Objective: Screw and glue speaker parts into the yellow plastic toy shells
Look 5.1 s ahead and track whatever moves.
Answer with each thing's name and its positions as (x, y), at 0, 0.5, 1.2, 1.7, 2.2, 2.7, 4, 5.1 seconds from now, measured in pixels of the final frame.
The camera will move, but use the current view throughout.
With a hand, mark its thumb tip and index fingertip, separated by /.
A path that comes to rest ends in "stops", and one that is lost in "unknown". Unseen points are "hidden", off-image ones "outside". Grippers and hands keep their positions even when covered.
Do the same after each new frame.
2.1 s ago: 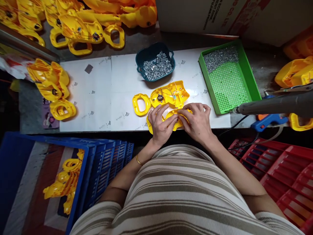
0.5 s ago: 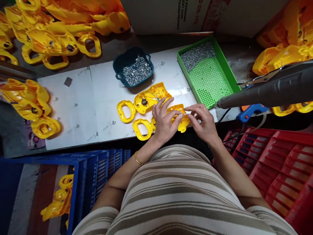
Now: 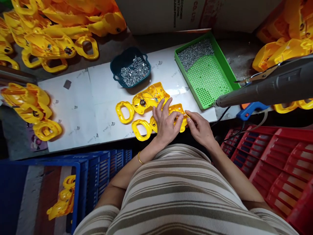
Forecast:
yellow toy shell with speaker: (160, 123) (159, 124) (153, 129) (162, 128) (163, 122) stops
left hand: (181, 116)/(180, 117) (180, 117)/(179, 119) (171, 124)/(172, 122) (181, 120)/(182, 112) (152, 98)/(145, 89) (151, 100)/(147, 92) (160, 95)/(160, 98) unknown
right hand: (188, 119)/(184, 112) (185, 119)/(182, 111) (173, 121)/(172, 119) (182, 119)/(178, 115) (172, 91)/(169, 90) (149, 80)/(151, 83) (167, 94)/(164, 92) unknown

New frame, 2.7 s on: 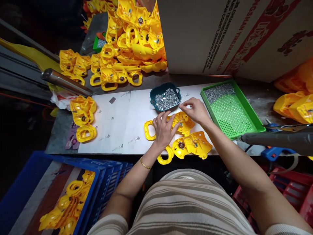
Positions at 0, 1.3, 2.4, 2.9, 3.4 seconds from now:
yellow toy shell with speaker: (170, 125) (170, 125) hidden hidden (175, 161)
left hand: (178, 123)/(175, 115) (187, 120)/(186, 122) unknown
right hand: (181, 107)/(180, 109) (193, 120)/(189, 118) unknown

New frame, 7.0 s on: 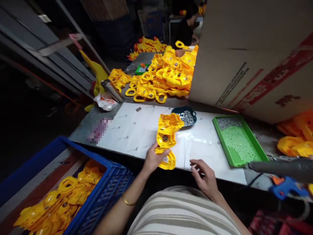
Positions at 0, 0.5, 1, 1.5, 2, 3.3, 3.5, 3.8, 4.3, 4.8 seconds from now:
yellow toy shell with speaker: (167, 138) (194, 146) (208, 155) stops
yellow toy shell with speaker: (167, 140) (193, 147) (183, 147) (187, 147) stops
left hand: (169, 149)/(166, 144) (192, 155)/(186, 146) (178, 154)/(176, 148) (198, 157)/(199, 152) (212, 157)/(213, 157) (206, 159)/(205, 145) (206, 159)/(205, 145) (206, 158)/(205, 142) (204, 154)/(206, 141) (207, 155)/(205, 140)
right hand: (193, 167)/(190, 163) (197, 165)/(196, 158) (218, 173)/(217, 164) (215, 154)/(213, 153) (213, 151)/(211, 152) (210, 155)/(209, 152) stops

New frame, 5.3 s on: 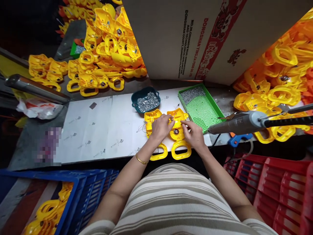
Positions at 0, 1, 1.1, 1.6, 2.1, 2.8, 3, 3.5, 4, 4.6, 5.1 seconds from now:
left hand: (174, 121)/(172, 119) (176, 119)/(178, 119) (176, 120)/(178, 121) (173, 123)/(174, 122) (173, 139)/(169, 135) (177, 149)/(173, 148) (176, 148)/(173, 147) (177, 147)/(174, 147) (157, 150)/(150, 142) (156, 152)/(154, 147) (145, 139)/(144, 130)
right hand: (183, 126)/(180, 123) (189, 122)/(188, 113) (188, 123)/(184, 116) (185, 123)/(182, 122) (185, 136)/(182, 136) (181, 140)/(179, 139) (181, 140)/(179, 139) (183, 148)/(178, 139) (180, 144)/(176, 138) (155, 141)/(156, 140) (157, 133)/(156, 133)

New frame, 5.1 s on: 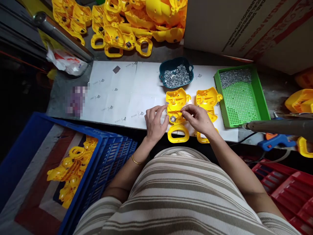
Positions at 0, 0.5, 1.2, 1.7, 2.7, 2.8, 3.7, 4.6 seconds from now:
left hand: (167, 116)/(167, 107) (167, 116)/(170, 114) (168, 115)/(169, 112) (169, 120)/(170, 122) (168, 123)/(174, 119) (168, 123)/(174, 119) (170, 120)/(163, 106) (171, 117)/(168, 99)
right hand: (183, 113)/(181, 113) (174, 122)/(170, 120) (176, 120)/(175, 118) (179, 119)/(176, 118) (175, 124)/(173, 121) (175, 124)/(173, 121) (176, 116)/(177, 115) (177, 116)/(177, 116)

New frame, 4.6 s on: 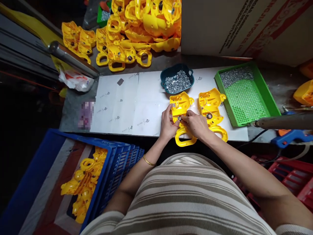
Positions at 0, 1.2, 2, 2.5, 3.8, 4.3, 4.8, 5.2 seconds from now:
yellow toy shell with speaker: (182, 119) (184, 121) (185, 121) (187, 120) (186, 120) (189, 119) (186, 121) (186, 120)
left hand: (177, 122)/(172, 105) (178, 122)/(180, 104) (181, 123)/(177, 107) (178, 124)/(181, 116) (186, 139)/(180, 135) (191, 142)/(186, 137) (189, 140)/(185, 138) (182, 132)/(177, 130)
right hand: (183, 120)/(182, 121) (186, 120)/(185, 122) (182, 133)/(181, 126) (186, 126)/(187, 126) (189, 127)/(188, 127) (191, 131)/(192, 126) (193, 141)/(185, 131) (194, 135)/(188, 127)

